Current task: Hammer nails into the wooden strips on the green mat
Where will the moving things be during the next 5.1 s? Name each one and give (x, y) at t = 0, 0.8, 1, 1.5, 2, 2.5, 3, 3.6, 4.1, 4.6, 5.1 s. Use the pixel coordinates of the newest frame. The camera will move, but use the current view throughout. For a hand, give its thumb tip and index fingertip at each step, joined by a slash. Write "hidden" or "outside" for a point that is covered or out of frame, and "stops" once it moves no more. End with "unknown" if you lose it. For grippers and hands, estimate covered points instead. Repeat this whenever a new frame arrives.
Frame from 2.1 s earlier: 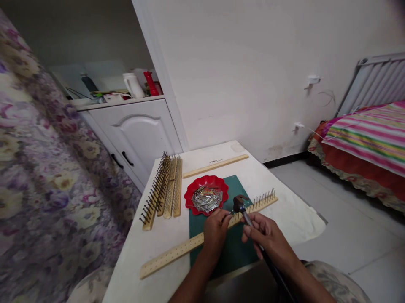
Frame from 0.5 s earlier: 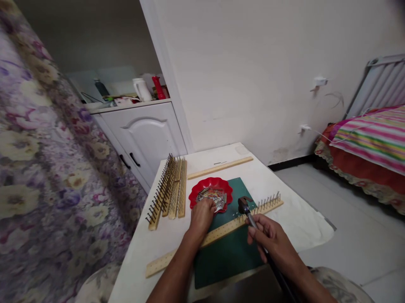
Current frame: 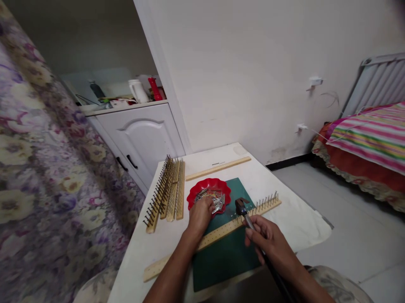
claw hammer with black grip: (257, 237) (258, 237) (259, 237) (266, 236) (265, 236) (258, 243) (254, 244) (263, 239) (259, 237) (256, 235) (255, 235)
steel nail: hidden (239, 233) (240, 229) (233, 222) (236, 219) (235, 220) (234, 221) (235, 221) (235, 221) hidden hidden
left hand: (213, 207)/(214, 210) (240, 233)/(241, 237) (242, 231)/(240, 231) (230, 224)/(233, 228) (233, 222)/(237, 226) (234, 224)/(237, 228) (232, 225)/(235, 231) (219, 239)/(224, 231) (218, 233)/(222, 227) (209, 209)/(210, 211) (209, 207)/(211, 206)
right hand: (246, 228)/(247, 230) (244, 228)/(246, 223) (246, 226)/(247, 220) (252, 221)/(253, 218) (252, 223)/(253, 222) (245, 235)/(245, 234) (242, 238)/(242, 237) (250, 228)/(250, 228) (248, 230)/(248, 228) (246, 230)/(245, 230) (244, 230)/(246, 232)

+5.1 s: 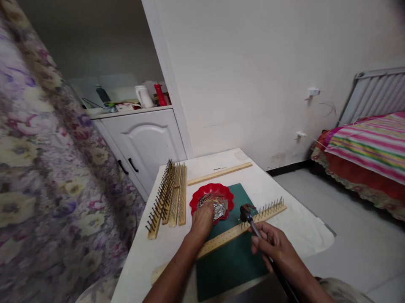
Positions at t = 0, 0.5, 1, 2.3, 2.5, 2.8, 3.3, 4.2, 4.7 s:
claw hammer with black grip: (261, 241) (255, 238) (249, 247) (265, 248) (262, 246) (252, 246) (247, 246) (257, 245) (258, 246)
steel nail: hidden (225, 219) (229, 232) (235, 221) (237, 221) (237, 221) (236, 223) hidden hidden
left hand: (213, 212)/(214, 211) (218, 220)/(220, 225) (225, 233)/(223, 233) (233, 223)/(236, 225) (233, 223)/(237, 225) (233, 223)/(236, 226) (231, 225)/(234, 230) (213, 215)/(215, 217) (213, 211)/(215, 214)
right hand: (251, 236)/(253, 238) (243, 226)/(245, 222) (234, 233)/(239, 227) (253, 232)/(255, 230) (252, 231)/(253, 230) (244, 235)/(243, 235) (239, 237)/(240, 241) (249, 236)/(248, 239) (250, 237)/(250, 240)

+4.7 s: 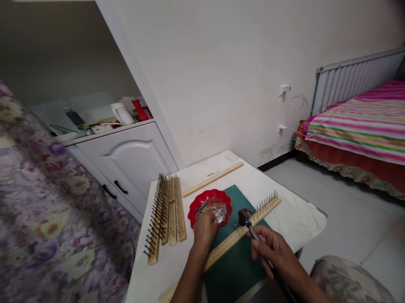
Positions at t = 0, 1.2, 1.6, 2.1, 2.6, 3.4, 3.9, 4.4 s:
claw hammer with black grip: (261, 246) (270, 248) (270, 250) (275, 247) (269, 248) (258, 253) (263, 251) (263, 250)
steel nail: hidden (249, 244) (246, 242) (240, 227) (240, 226) (238, 230) (237, 230) hidden
left hand: (213, 220)/(215, 222) (248, 246)/(246, 246) (239, 240)/(241, 239) (239, 232)/(241, 234) (239, 230)/(242, 234) (236, 234)/(240, 239) (231, 241)/(235, 242) (214, 225)/(216, 225)
right hand: (252, 239)/(252, 241) (256, 240)/(256, 231) (255, 239)/(257, 232) (260, 235)/(260, 231) (257, 239)/(257, 236) (248, 244)/(245, 246) (254, 244)/(252, 245) (253, 244)/(253, 246)

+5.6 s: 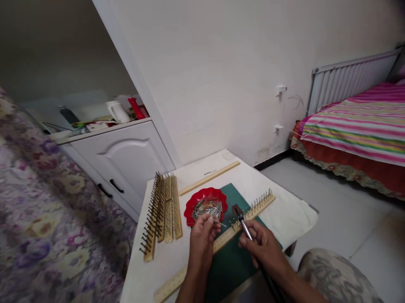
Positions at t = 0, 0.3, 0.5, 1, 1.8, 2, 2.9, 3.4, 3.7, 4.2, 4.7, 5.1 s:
claw hammer with black grip: (253, 242) (255, 244) (255, 245) (254, 248) (259, 244) (256, 246) (243, 247) (249, 247) stops
steel nail: (221, 224) (236, 236) (238, 241) (232, 242) (229, 224) (230, 225) (226, 228) (227, 230) hidden hidden hidden hidden
left hand: (214, 217)/(213, 219) (229, 230)/(227, 232) (234, 238)/(232, 239) (233, 247)/(234, 250) (228, 227)/(229, 229) (228, 228)/(230, 230) (226, 231)/(229, 232) (204, 224)/(209, 225) unknown
right hand: (239, 237)/(240, 230) (240, 235)/(240, 231) (243, 237)/(242, 233) (243, 242)/(243, 238) (246, 237)/(247, 236) (244, 239)/(244, 238) (233, 240)/(233, 241) (241, 241)/(240, 242) (241, 242)/(240, 243) (242, 241)/(242, 244) (241, 239)/(243, 241) (238, 239)/(239, 236)

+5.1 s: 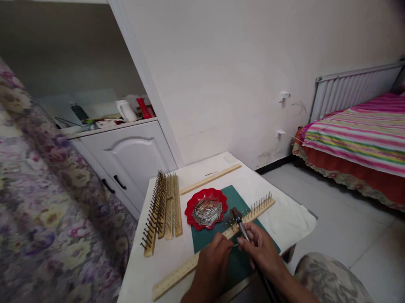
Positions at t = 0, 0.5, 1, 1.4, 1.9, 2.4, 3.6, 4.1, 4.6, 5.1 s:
claw hammer with black grip: (251, 246) (254, 249) (253, 249) (256, 250) (261, 246) (259, 245) (248, 248) stops
steel nail: (235, 245) (239, 253) (238, 247) (234, 245) (230, 228) (231, 227) (228, 230) (228, 232) hidden hidden
left hand: (228, 248)/(235, 249) (237, 254)/(240, 260) (234, 250)/(237, 252) (231, 247)/(233, 250) (229, 231)/(231, 234) (229, 231)/(232, 234) (227, 234)/(231, 237) (208, 236)/(212, 237) (191, 217)/(192, 220) (188, 221)/(189, 225)
right hand: (237, 238)/(238, 235) (241, 246)/(242, 238) (239, 245)/(243, 236) (241, 242)/(244, 237) (246, 236)/(248, 233) (245, 236)/(248, 234) (239, 242)/(238, 243) (243, 244)/(243, 246) (241, 243)/(242, 246) (240, 242)/(240, 243)

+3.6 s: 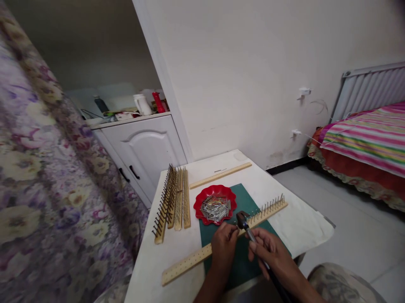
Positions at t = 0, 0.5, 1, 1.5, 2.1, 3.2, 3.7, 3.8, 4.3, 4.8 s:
claw hammer with black grip: (258, 247) (262, 248) (260, 246) (260, 246) (256, 249) (265, 247) (262, 247) (261, 246) (246, 248) (248, 247)
steel nail: hidden hidden hidden hidden (239, 244) (233, 226) stops
left hand: (236, 231)/(239, 234) (217, 231)/(220, 232) (200, 210)/(201, 214) (197, 213)/(198, 218) (233, 245)/(234, 251) (232, 228)/(233, 232) (232, 227)/(234, 231) (232, 228)/(234, 231) stops
right hand: (249, 240)/(247, 241) (254, 243)/(253, 245) (252, 242)/(252, 244) (250, 241)/(250, 242) (243, 239)/(245, 236) (251, 236)/(252, 234) (250, 238)/(250, 235) (248, 238)/(248, 235) (236, 241)/(238, 242) (238, 240)/(238, 240)

